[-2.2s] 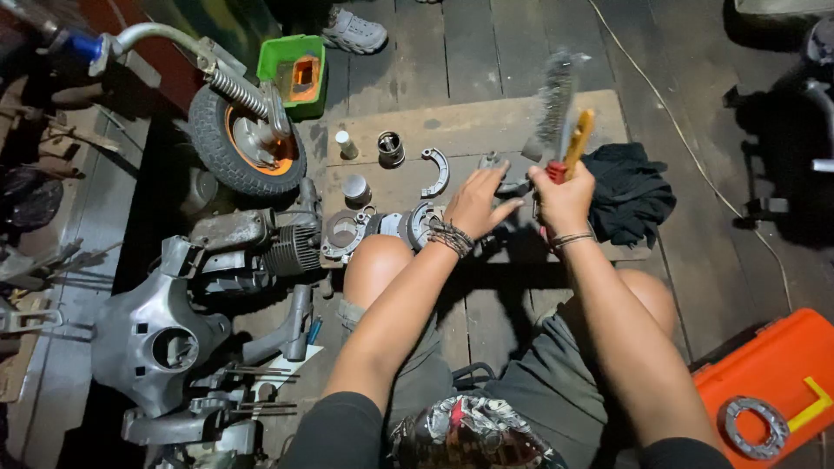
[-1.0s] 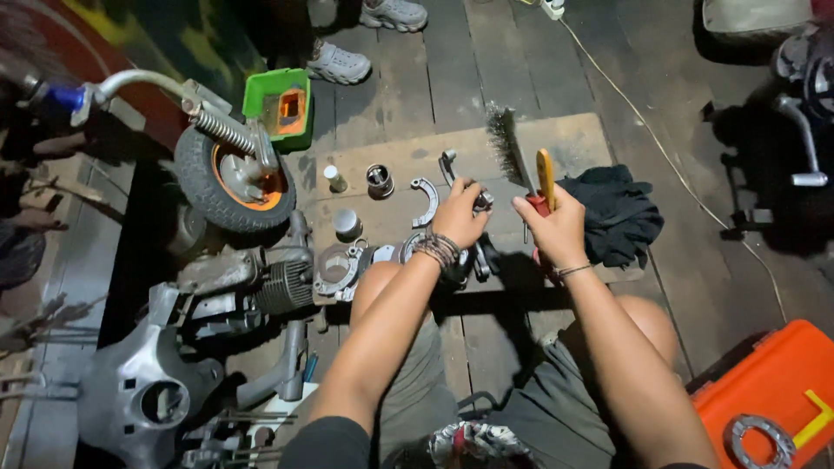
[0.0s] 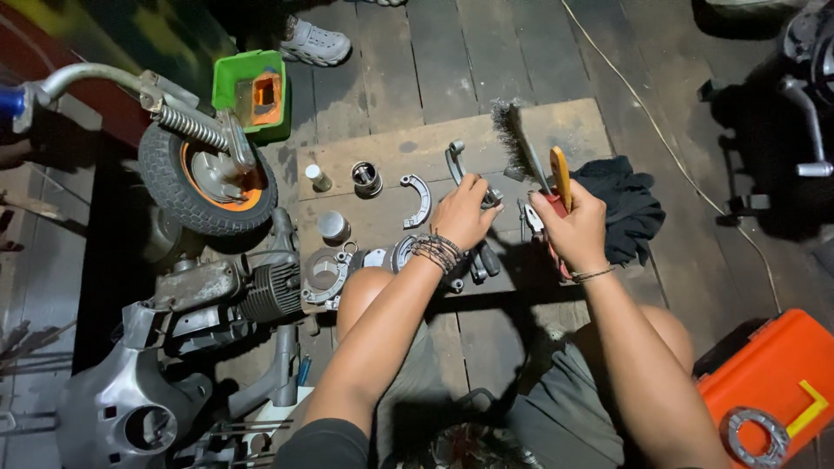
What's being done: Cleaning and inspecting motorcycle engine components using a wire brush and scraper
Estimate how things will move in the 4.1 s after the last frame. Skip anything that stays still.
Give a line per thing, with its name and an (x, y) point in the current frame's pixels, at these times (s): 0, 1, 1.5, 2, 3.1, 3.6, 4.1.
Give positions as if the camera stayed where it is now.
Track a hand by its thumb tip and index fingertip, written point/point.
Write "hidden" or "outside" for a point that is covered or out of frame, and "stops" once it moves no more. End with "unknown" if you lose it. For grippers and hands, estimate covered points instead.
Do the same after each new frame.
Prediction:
wire brush and yellow scraper bunch: (541, 169) (549, 182) (540, 184) (546, 180) (530, 182) (540, 183) (522, 192)
left hand: (496, 210)/(485, 198) (488, 226)/(480, 210) (491, 222)/(481, 207) (498, 211)/(481, 198) (488, 211)/(482, 193) (482, 214)/(477, 191) (483, 216)/(477, 194)
right hand: (534, 198)/(550, 206) (545, 209)/(565, 220) (539, 211)/(565, 225) (542, 208)/(563, 220) (525, 212)/(540, 225) (524, 214)/(539, 224) (519, 226)/(534, 229)

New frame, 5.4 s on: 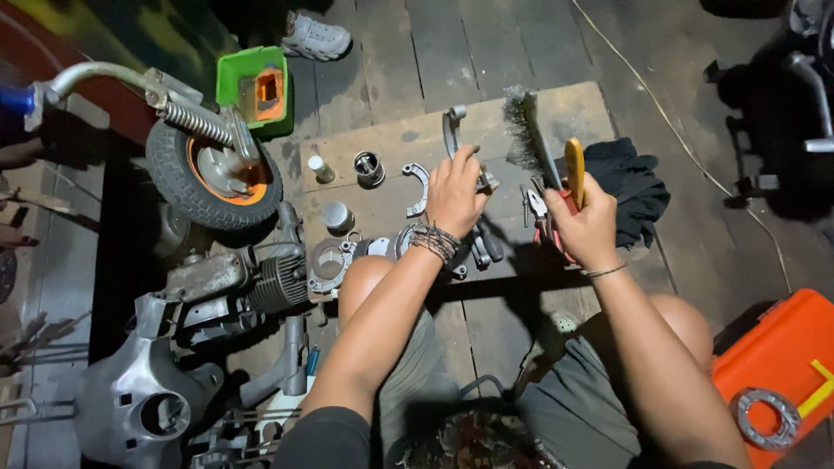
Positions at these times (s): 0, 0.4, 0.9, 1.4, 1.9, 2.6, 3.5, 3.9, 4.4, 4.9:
wire brush and yellow scraper bunch: (554, 162) (554, 157) (567, 159) (535, 162) (559, 158) (571, 154) (547, 165) (534, 173) (549, 158) (550, 167)
curved grey metal brake shoe: (455, 147) (455, 146) (465, 158) (481, 168) (497, 220) (499, 241) (480, 196) (480, 193) (484, 202) (473, 192)
left hand: (488, 192)/(476, 173) (481, 196)/(478, 173) (497, 198)/(489, 178) (508, 216)/(506, 185) (506, 206)/(489, 186) (484, 200)/(502, 229) (489, 195)/(483, 207) (492, 197)/(489, 193) (499, 207)/(488, 190) (485, 196)/(467, 186)
right hand: (550, 192)/(564, 198) (547, 190)/(560, 198) (532, 196)/(550, 196) (518, 201)/(534, 190) (533, 205)/(547, 189) (545, 214)/(556, 195) (550, 195)/(562, 186) (538, 202)/(550, 193) (549, 190)/(567, 188) (546, 196)/(563, 195)

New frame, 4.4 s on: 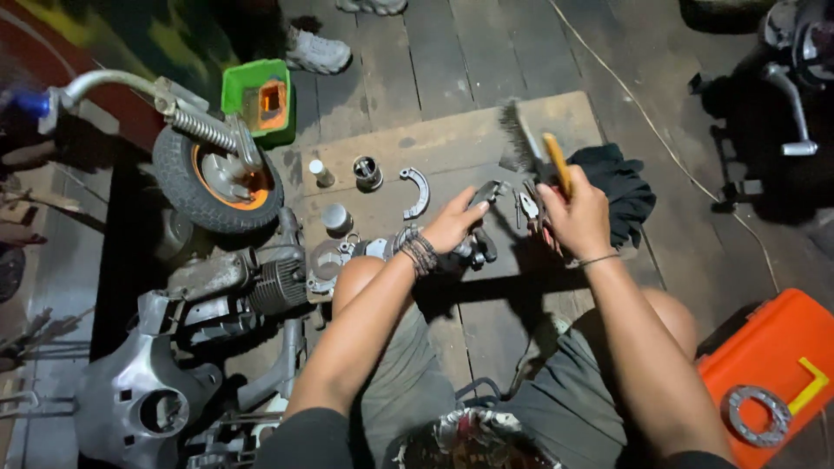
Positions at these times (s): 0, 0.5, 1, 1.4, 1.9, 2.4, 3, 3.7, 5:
wire brush and yellow scraper bunch: (541, 159) (541, 167) (529, 172) (538, 166) (547, 163) (523, 173) (548, 163) (544, 161) (540, 161)
left hand: (494, 206)/(484, 191) (480, 196)/(464, 187) (481, 193)/(474, 182) (492, 195)/(473, 184) (491, 196)/(474, 184) (486, 191)/(470, 180) (489, 193)/(471, 183) (487, 193)/(468, 183) (491, 200)/(475, 189)
right hand: (541, 189)/(558, 187) (539, 194)/(554, 193) (530, 201)/(546, 198) (535, 195)/(550, 194) (544, 192)/(559, 189) (526, 204)/(541, 198) (544, 192)/(561, 189) (543, 193)/(559, 191) (538, 194)/(553, 190)

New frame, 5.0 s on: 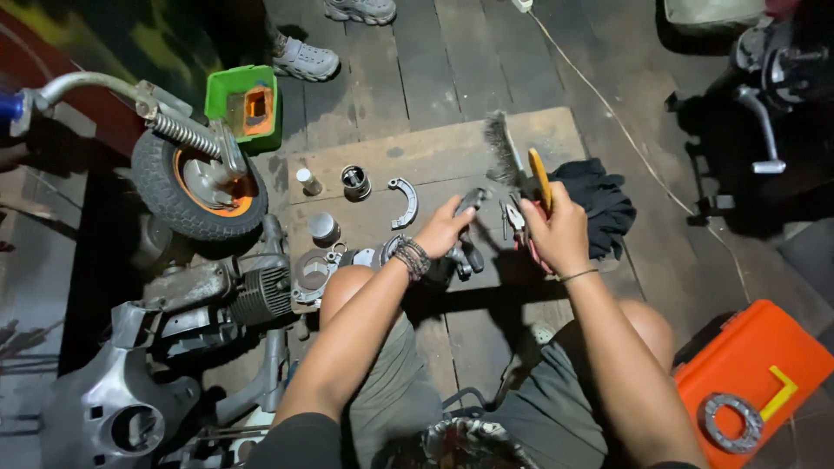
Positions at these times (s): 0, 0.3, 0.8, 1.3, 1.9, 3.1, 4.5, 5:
wire brush and yellow scraper bunch: (526, 173) (517, 181) (530, 173) (519, 183) (522, 185) (518, 187) (504, 183) (508, 187)
curved grey metal brake shoe: (467, 207) (466, 201) (465, 203) (460, 196) (465, 197) (461, 195) (458, 192) (439, 182)
left hand: (478, 210)/(462, 199) (475, 204)/(466, 196) (476, 206)/(463, 195) (473, 198)/(456, 190) (477, 202)/(462, 193) (472, 195)/(455, 185) (462, 198)/(457, 187) (444, 184)/(443, 188)
right hand: (524, 205)/(538, 201) (519, 210)/(533, 206) (529, 203)/(544, 201) (521, 211)/(536, 208) (520, 210)/(537, 206) (517, 213)/(534, 210) (508, 216)/(523, 207) (517, 213)/(525, 206)

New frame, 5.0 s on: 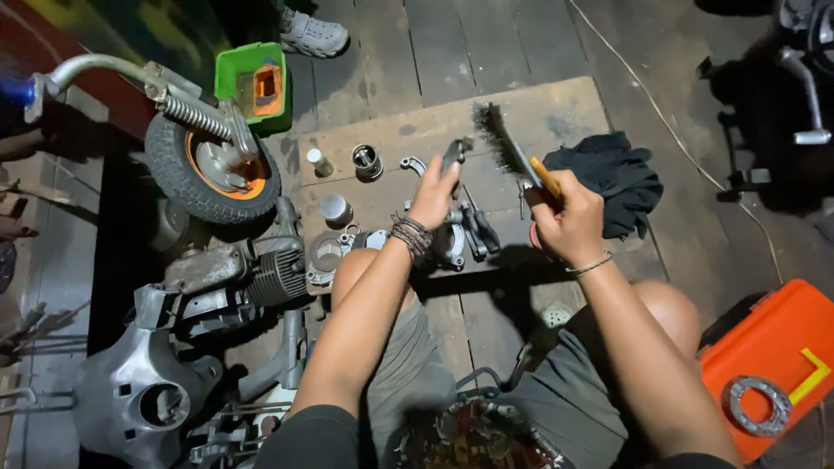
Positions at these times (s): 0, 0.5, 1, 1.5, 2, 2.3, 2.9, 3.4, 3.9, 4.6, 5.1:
wire brush and yellow scraper bunch: (524, 165) (535, 169) (510, 184) (518, 167) (511, 169) (528, 164) (533, 159) (542, 151) stops
curved grey metal brake shoe: (451, 162) (433, 149) (428, 143) (464, 158) (450, 154) (438, 153) (453, 160) (454, 156) (440, 151) (464, 160) (447, 147)
left hand: (456, 163)/(455, 167) (447, 155)/(441, 151) (433, 149)/(441, 145) (470, 172)/(462, 155) (455, 163)/(452, 149) (444, 158)/(440, 152) (463, 163)/(449, 151) (465, 161)/(451, 149) (450, 158)/(444, 150) (471, 168)/(472, 155) (453, 155)/(456, 145)
right hand: (532, 192)/(541, 185) (557, 200)/(558, 189) (531, 210)/(538, 199) (528, 188)/(530, 176) (523, 191)/(527, 186) (539, 181)/(544, 176) (546, 179)/(551, 185) stops

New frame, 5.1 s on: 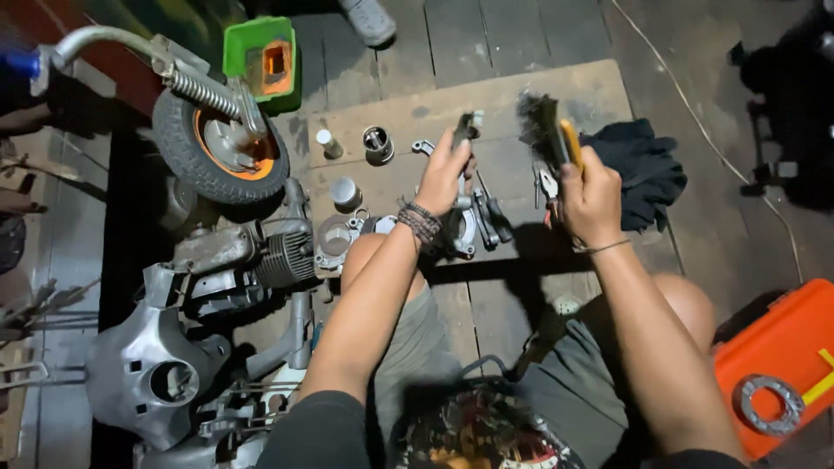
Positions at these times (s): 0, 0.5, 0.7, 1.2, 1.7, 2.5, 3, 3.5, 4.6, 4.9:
wire brush and yellow scraper bunch: (558, 138) (551, 144) (550, 141) (512, 165) (518, 148) (568, 145) (582, 136) (532, 164) (506, 178) (496, 186)
curved grey metal brake shoe: (461, 134) (445, 134) (462, 143) (452, 130) (458, 133) (483, 179) (470, 218) (463, 153) (413, 138) (363, 138)
left hand: (467, 142)/(470, 131) (458, 145)/(444, 125) (472, 151)/(456, 132) (454, 143)/(430, 131) (466, 144)/(448, 128) (488, 157)/(489, 171) (485, 202)/(488, 210) (479, 162)/(464, 152) (426, 146)/(403, 141) (376, 144)/(365, 147)
right hand: (567, 167)/(573, 175) (560, 168)/(572, 183) (562, 165)/(571, 179) (519, 185)/(540, 194) (527, 172)/(539, 184) (579, 169)/(586, 166) (591, 159)/(604, 158) (548, 188)/(559, 186) (516, 196)/(539, 195) (509, 206)/(529, 200)

